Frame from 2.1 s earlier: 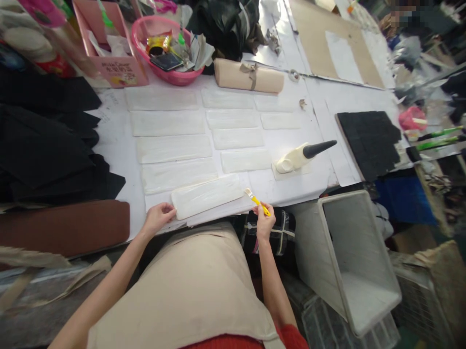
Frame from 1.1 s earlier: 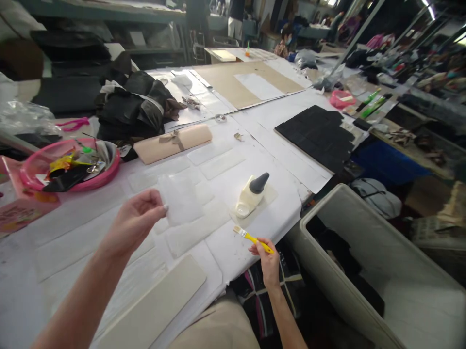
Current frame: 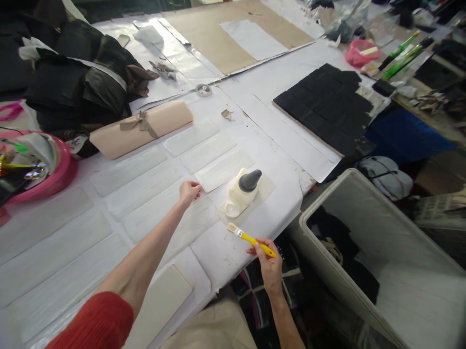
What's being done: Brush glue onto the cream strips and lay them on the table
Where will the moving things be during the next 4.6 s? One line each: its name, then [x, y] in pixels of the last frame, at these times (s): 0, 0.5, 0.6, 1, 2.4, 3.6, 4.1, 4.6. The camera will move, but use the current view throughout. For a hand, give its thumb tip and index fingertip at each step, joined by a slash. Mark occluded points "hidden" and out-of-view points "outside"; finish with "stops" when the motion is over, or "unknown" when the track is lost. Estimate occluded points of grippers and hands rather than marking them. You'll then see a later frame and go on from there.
yellow-handled glue brush: [251, 240] [240, 223] [237, 223] [235, 229] outside outside outside outside
cream strip: [160, 306] [160, 306] [160, 306] [160, 306] [166, 287] stops
left hand: [201, 179]/[202, 178] [159, 258]/[158, 260] [132, 309]/[131, 313] outside outside outside outside outside
right hand: [257, 244]/[256, 241] [242, 230]/[237, 223] [237, 226]/[232, 222] [234, 233]/[230, 229] outside outside outside outside

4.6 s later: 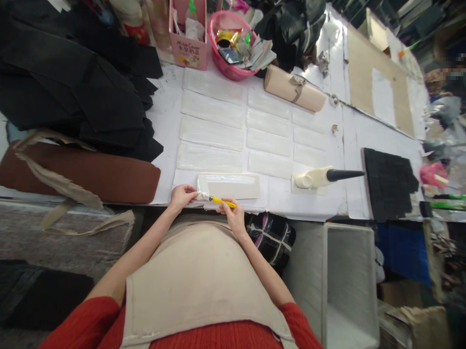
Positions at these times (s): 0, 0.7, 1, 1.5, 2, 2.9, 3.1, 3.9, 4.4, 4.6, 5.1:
yellow-handled glue brush: [218, 201] [247, 202] [263, 197] [234, 193] [253, 189] [243, 192] [219, 193] [244, 194] [261, 196] [253, 200] [278, 198]
right hand: [224, 202]/[223, 200] [250, 206]/[248, 202] [264, 200]/[261, 198] [240, 197]/[237, 194] [258, 193]/[256, 190] [243, 195]/[241, 193] [225, 196]/[224, 194] [243, 196]/[242, 194] [258, 196]/[259, 193] [249, 202]/[248, 198] [276, 202]/[270, 198]

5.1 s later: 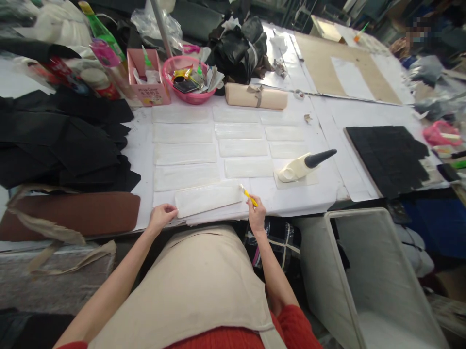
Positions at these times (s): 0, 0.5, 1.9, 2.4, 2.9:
yellow-handled glue brush: [249, 196] [295, 184] hidden hidden [290, 181]
cream strip: [209, 198] [205, 200] [215, 199] [198, 199] [208, 200]
right hand: [249, 200]/[244, 198] [296, 187]/[294, 185] unknown

